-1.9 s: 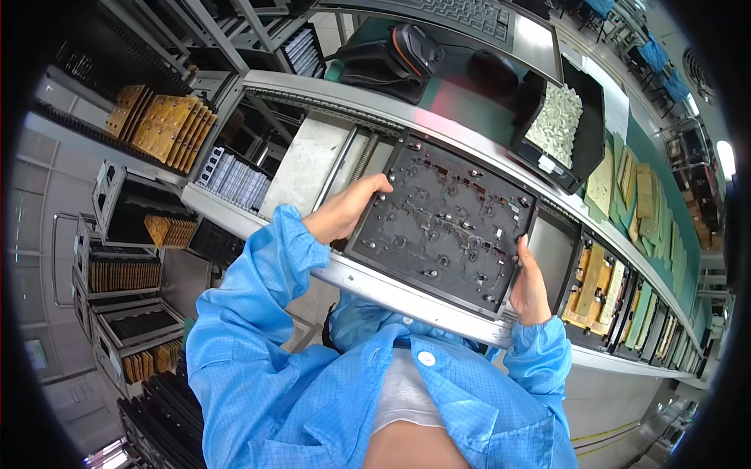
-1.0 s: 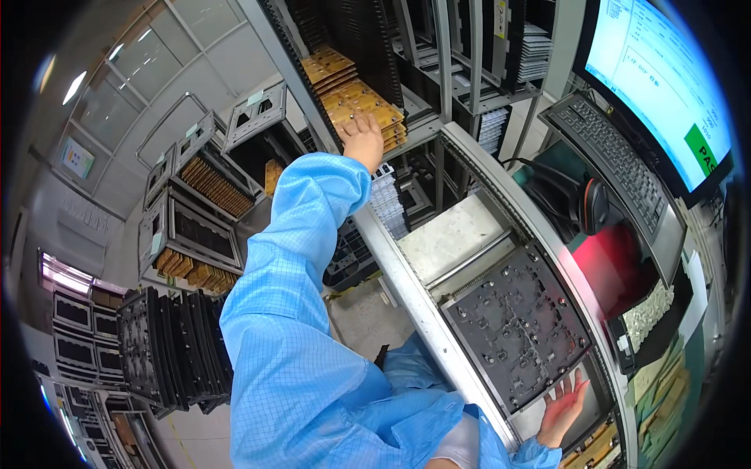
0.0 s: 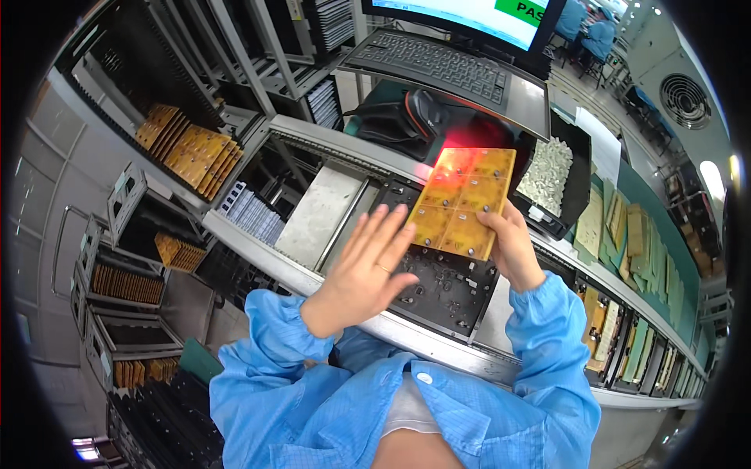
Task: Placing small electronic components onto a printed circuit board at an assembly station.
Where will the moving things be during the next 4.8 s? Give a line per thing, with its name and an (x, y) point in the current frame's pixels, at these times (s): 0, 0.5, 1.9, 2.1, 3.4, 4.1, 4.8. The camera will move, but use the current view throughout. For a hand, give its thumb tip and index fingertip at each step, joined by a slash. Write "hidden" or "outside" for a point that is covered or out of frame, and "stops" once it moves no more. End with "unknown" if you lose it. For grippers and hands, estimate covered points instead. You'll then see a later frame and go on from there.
yellow circuit board strip: (482, 204) (479, 218) (459, 175) (449, 224) (457, 244) stops
yellow circuit board strip: (438, 198) (428, 214) (298, 215) (268, 239) (434, 267) (435, 283) (442, 288)
left hand: (408, 279)/(413, 223) (385, 239)/(361, 201) (312, 205)/(270, 189) (269, 227)/(234, 214) (288, 240)/(279, 223) (412, 309)/(417, 264) (430, 258)/(435, 250)
right hand: (480, 212)/(475, 190) (476, 248)/(480, 210) (473, 196)/(487, 185) (461, 222)/(464, 201) (471, 269)/(461, 239) (464, 321)/(457, 296) (479, 283)/(490, 277)

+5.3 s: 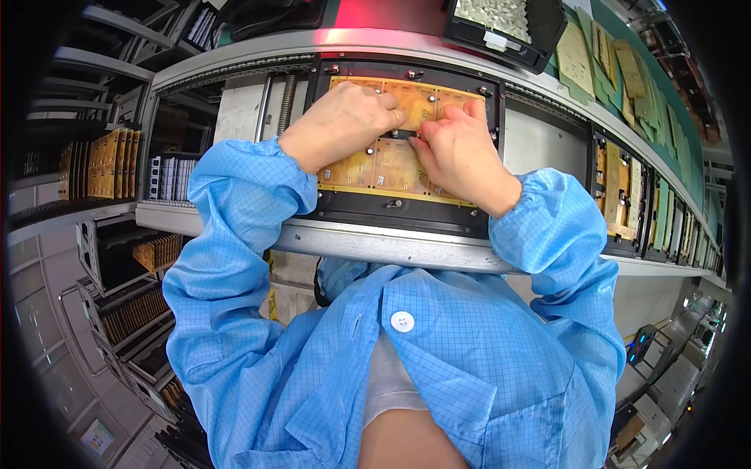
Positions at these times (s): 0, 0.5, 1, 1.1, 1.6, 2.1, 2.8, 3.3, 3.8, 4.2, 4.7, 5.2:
left hand: (379, 123)/(391, 118) (375, 215)/(380, 198) (385, 203)/(394, 194) (381, 205)/(397, 194) (332, 172)/(346, 153) (315, 199)/(322, 187) (307, 157)/(324, 144) (325, 147)/(327, 139) (332, 121)/(328, 108) (327, 121)/(331, 109) (347, 79)/(337, 68) (354, 68)/(330, 83)
right hand: (417, 151)/(433, 147) (487, 231)/(487, 217) (493, 193)/(484, 177) (501, 180)/(494, 161) (503, 156)/(499, 137) (494, 134)/(500, 129) (501, 130)/(498, 121) (497, 98)/(503, 90) (490, 96)/(498, 101) (447, 81)/(472, 77) (411, 79)/(429, 83) (437, 4)/outside

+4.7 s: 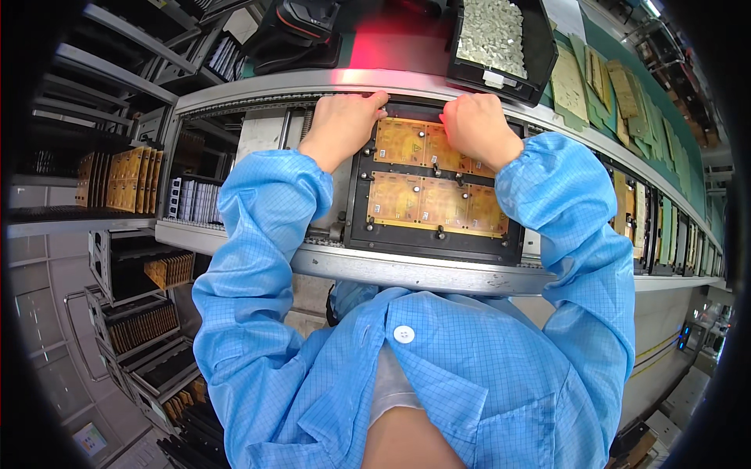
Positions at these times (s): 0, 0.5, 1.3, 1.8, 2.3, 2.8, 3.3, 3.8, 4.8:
small white connectors: hidden (481, 44) (450, 110) (432, 153) stops
left hand: (384, 116)/(374, 105) (392, 107)/(368, 120) (322, 109)/(321, 131) (390, 141)/(384, 130) (406, 144)/(408, 138) (412, 129)/(414, 122) (405, 128)/(404, 122) (409, 117)/(409, 109) (418, 127)/(422, 121)
right hand: (442, 119)/(457, 122) (463, 45)/(479, 35) (446, 109)/(448, 109) (473, 132)/(467, 130) (540, 151)/(531, 139) (540, 146)/(526, 137) (545, 144)/(527, 142) (540, 146)/(526, 141) (538, 141)/(526, 134)

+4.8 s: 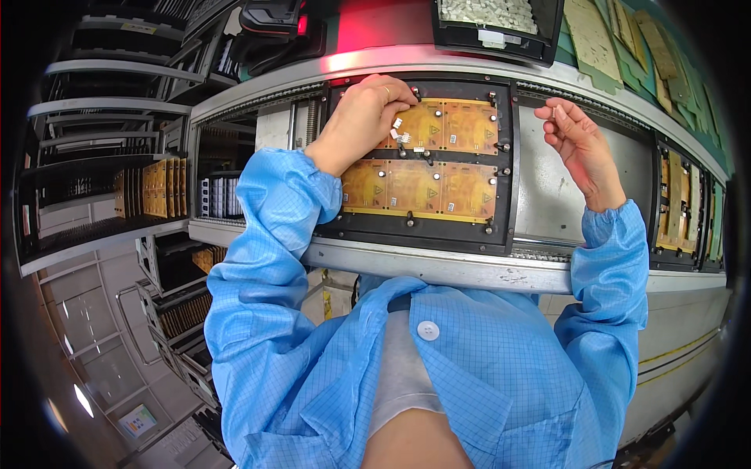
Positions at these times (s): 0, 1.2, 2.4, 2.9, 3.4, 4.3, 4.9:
left hand: (405, 104)/(410, 97) (346, 148)/(346, 137) (414, 166)/(419, 155) (419, 132)/(409, 123) (388, 122)/(389, 118) (372, 163)/(375, 152) (377, 168)/(386, 156)
right hand: (557, 106)/(543, 98) (479, 98)/(468, 87) (490, 123)/(483, 108) (500, 170)/(488, 165) (490, 168)/(483, 152) (419, 134)/(427, 123) (434, 115)/(436, 104)

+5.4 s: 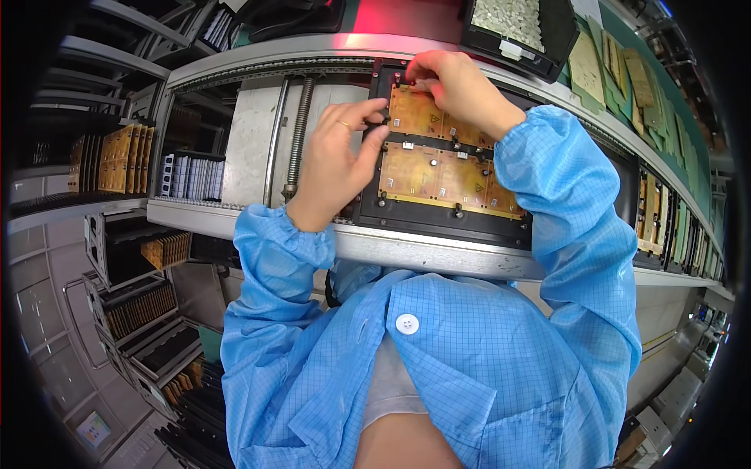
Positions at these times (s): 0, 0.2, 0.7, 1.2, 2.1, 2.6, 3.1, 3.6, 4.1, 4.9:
black carrier tray: (452, 150) (452, 150) (452, 150) (452, 150) (454, 152) (439, 136) (439, 136) (439, 136) (439, 136) (500, 145)
olive green flat strip: hidden hidden hidden (625, 66) (596, 31) (508, 140) stops
beige flat strip: hidden hidden hidden hidden hidden hidden (579, 55) (558, 25) (444, 114) (481, 132)
left hand: (385, 135)/(386, 106) (354, 127)/(351, 105) (335, 123)/(335, 105) (325, 150)/(342, 139) (345, 153)/(376, 147) (291, 114)/(313, 96) (289, 114)/(310, 97) (289, 107)/(309, 92) stops
right hand: (421, 79)/(415, 73) (425, 84)/(415, 77) (426, 88)/(416, 83) (423, 90)/(415, 87) (576, 51)/(585, 59) (504, 183)/(521, 171) (539, 58)/(559, 60) (556, 43)/(568, 46) (432, 153)/(451, 138) (420, 175)/(414, 147)

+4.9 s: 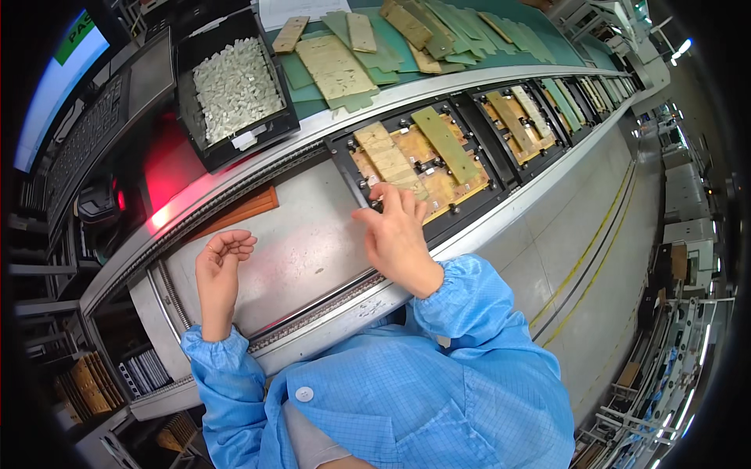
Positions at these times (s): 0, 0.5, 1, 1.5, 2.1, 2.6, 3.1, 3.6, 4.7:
black carrier tray: (420, 166) hidden hidden hidden (401, 190) stops
black carrier tray: hidden hidden outside outside (159, 418) (225, 295) (226, 294) (236, 295) (236, 295)
yellow circuit board panel: (94, 382) (94, 382) (94, 382) (94, 382) (94, 382) (94, 382) (94, 382) (84, 385) (170, 224)
left hand: (235, 255)/(245, 234) (178, 387)/(146, 380) outside unknown
right hand: (376, 234)/(357, 217) (244, 302)/(215, 297) (187, 383)/(182, 383) (188, 375)/(183, 375) (219, 359)/(184, 306) (309, 261)/(287, 225) (326, 239)/(317, 208) (241, 236)/(229, 219) (195, 204)/(193, 165)

